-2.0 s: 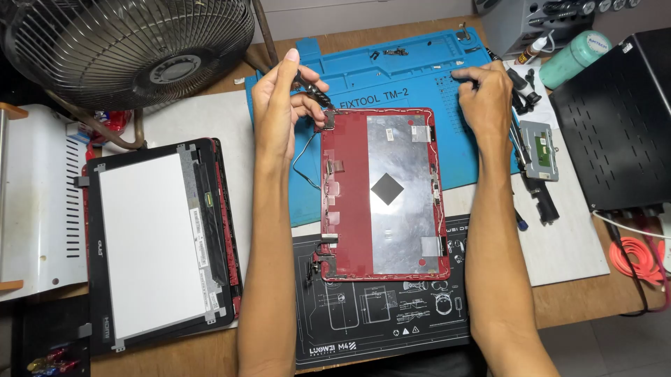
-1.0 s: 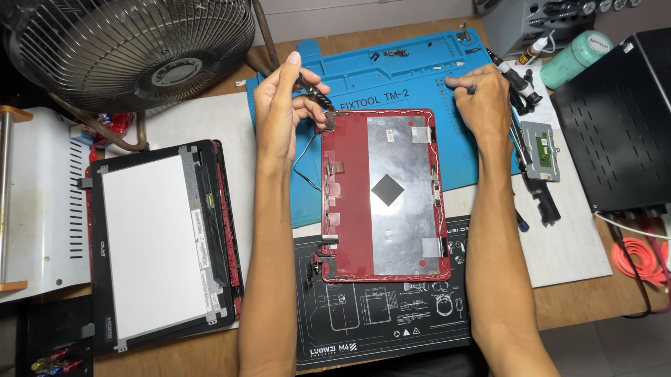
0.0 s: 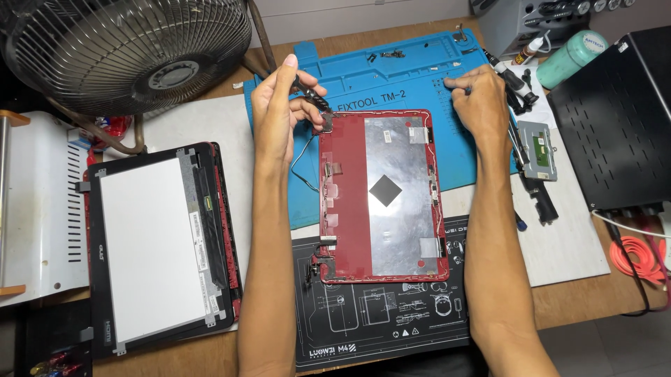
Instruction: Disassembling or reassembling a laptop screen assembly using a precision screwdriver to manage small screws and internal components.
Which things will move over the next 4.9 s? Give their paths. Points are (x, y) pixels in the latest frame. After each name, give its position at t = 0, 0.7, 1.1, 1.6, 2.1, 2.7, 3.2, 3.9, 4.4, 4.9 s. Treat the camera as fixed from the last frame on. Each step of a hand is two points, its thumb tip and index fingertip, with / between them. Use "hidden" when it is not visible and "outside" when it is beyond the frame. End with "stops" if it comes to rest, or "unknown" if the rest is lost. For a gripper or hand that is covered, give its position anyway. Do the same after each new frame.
right hand: (462, 89)/(446, 81) (462, 88)/(447, 81) (463, 89)/(447, 79) (474, 88)/(463, 64) (464, 91)/(450, 69) (455, 76)/(451, 74) (452, 78)/(452, 76) (453, 80)/(454, 81) stops

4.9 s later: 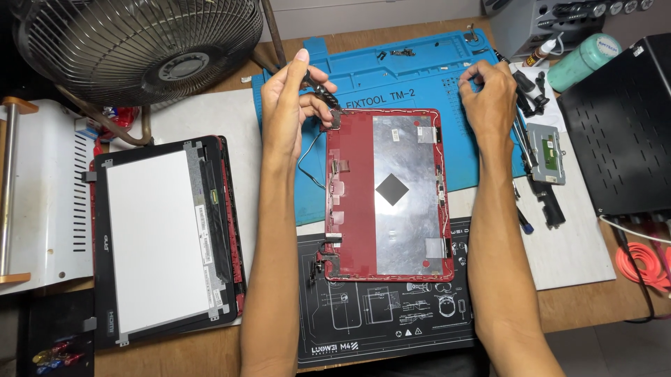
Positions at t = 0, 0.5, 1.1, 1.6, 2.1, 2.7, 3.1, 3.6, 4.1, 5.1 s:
left hand: (303, 53)/(324, 82) (300, 52)/(322, 80) (301, 52)/(322, 81) (301, 54)/(324, 81) (302, 54)/(324, 82) (305, 54)/(324, 83) (305, 54)/(325, 82) (302, 54)/(327, 85) (321, 84)/(330, 73) (326, 90)/(337, 78)
right hand: (467, 83)/(464, 82) (479, 83)/(467, 79) (470, 80)/(457, 74) (472, 84)/(456, 76) (472, 83)/(456, 77) (478, 82)/(458, 74) (478, 81)/(459, 73) (492, 71)/(483, 55) (481, 59)/(476, 49) (422, 58)/(418, 41)

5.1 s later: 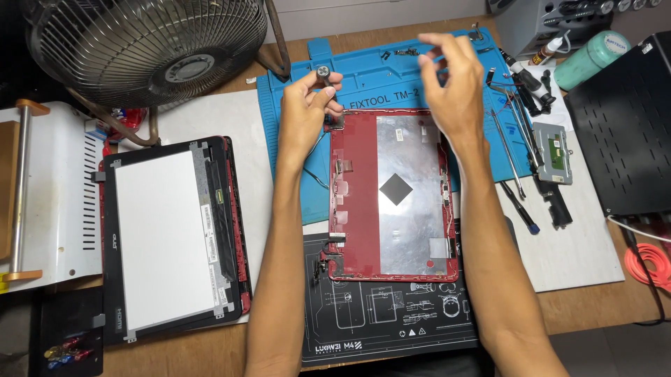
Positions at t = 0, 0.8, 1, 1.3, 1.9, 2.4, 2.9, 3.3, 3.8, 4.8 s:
black precision screwdriver: (326, 88) (328, 89) (329, 89) (342, 83) (332, 89) (337, 88) (337, 88) (335, 84) (319, 77) (324, 76)
tiny silver screw: hidden hidden hidden hidden hidden hidden hidden hidden (359, 84) (370, 74)
left hand: (330, 89)/(340, 77) (342, 85)/(321, 93) (341, 95)/(352, 78) (345, 89)/(337, 80) (347, 93)/(341, 69) (319, 106)/(332, 67) (317, 101)/(324, 67) (340, 89)/(344, 82) (313, 71)/(308, 76) (318, 73)/(312, 83)
right hand: (426, 56)/(421, 40) (340, 92)/(321, 66) (350, 95)/(323, 63) (367, 86)/(340, 55) (359, 93)/(325, 64) (373, 92)/(333, 55) (374, 94)/(333, 58) (369, 90)/(331, 54) (357, 94)/(365, 77) (373, 74)/(374, 77)

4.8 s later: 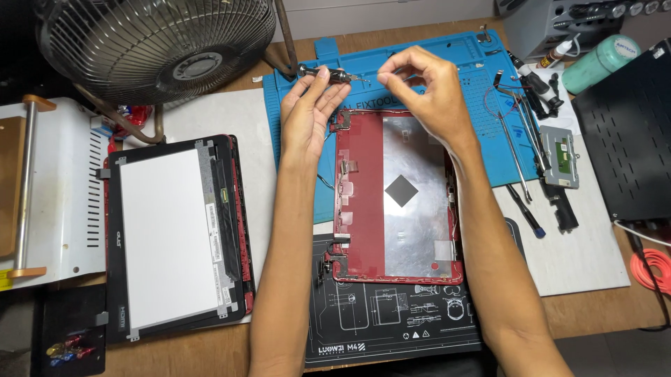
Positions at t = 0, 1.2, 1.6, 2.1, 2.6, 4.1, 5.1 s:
black precision screwdriver: (331, 75) (329, 74) (329, 75) (329, 76) (329, 76) (344, 84) (354, 85)
tiny silver screw: (379, 74) (463, 85) hidden hidden hidden hidden hidden
left hand: (325, 72)/(319, 82) (319, 70)/(316, 73) (320, 70)/(316, 76) (318, 71)/(315, 74) (319, 72)/(315, 77) (349, 88)/(351, 71) (354, 94)/(363, 88)
right hand: (381, 74)/(382, 77) (474, 84)/(467, 86) (468, 93)/(464, 95) (477, 86)/(468, 88) (475, 89)/(469, 95) (478, 72)/(474, 78) (366, 83)/(349, 53)

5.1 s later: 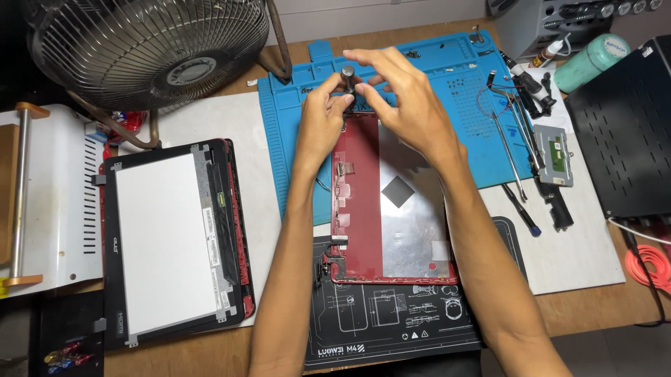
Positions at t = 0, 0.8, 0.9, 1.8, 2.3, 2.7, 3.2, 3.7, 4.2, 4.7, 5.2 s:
black precision screwdriver: (349, 87) (349, 92) (354, 89) (356, 85) (354, 85) (356, 87) (355, 88) (353, 89) (353, 89) (342, 86) (321, 85)
left hand: (350, 96)/(359, 90) (364, 97)/(364, 75) (351, 103)/(364, 86) (366, 97)/(349, 71) (358, 94)/(351, 69) (349, 92)/(349, 87) (343, 109)/(353, 86) (342, 108)/(352, 72) (342, 110)/(348, 93) (354, 96)/(357, 86) (334, 80)/(337, 86)
right hand: (362, 85)/(344, 55) (369, 90)/(344, 66) (373, 83)/(349, 65) (379, 85)/(352, 58) (378, 86)/(348, 61) (381, 84)/(352, 59) (384, 86)/(352, 59) (384, 87)/(348, 59) (385, 89)/(349, 61) (377, 84)/(348, 49) (374, 95)/(373, 84)

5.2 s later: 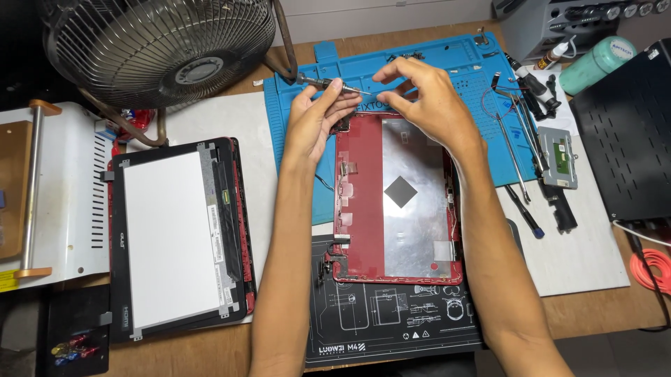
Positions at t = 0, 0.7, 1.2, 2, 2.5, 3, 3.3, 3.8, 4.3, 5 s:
black precision screwdriver: (326, 85) (329, 86) (332, 87) (331, 87) (331, 86) (357, 85) (365, 86) (401, 68) (410, 56) (404, 67)
tiny silver screw: (370, 93) (402, 76) (470, 88) hidden hidden hidden hidden hidden hidden hidden
left hand: (339, 81)/(342, 86) (340, 81)/(340, 88) (342, 82)/(342, 87) (344, 84)/(341, 89) (344, 85)/(342, 83) (374, 92)/(373, 79) (382, 97)/(385, 84) (362, 127)/(358, 98) (339, 134)/(354, 110) (340, 133)/(351, 116)
right hand: (378, 96)/(377, 85) (400, 77)/(405, 76) (482, 88)/(473, 93) (479, 90)/(472, 92) (455, 79)/(460, 80) (401, 107)/(402, 84) (378, 106)/(367, 98) (390, 94)/(404, 83) (384, 72)/(400, 78) (393, 64)/(398, 90)

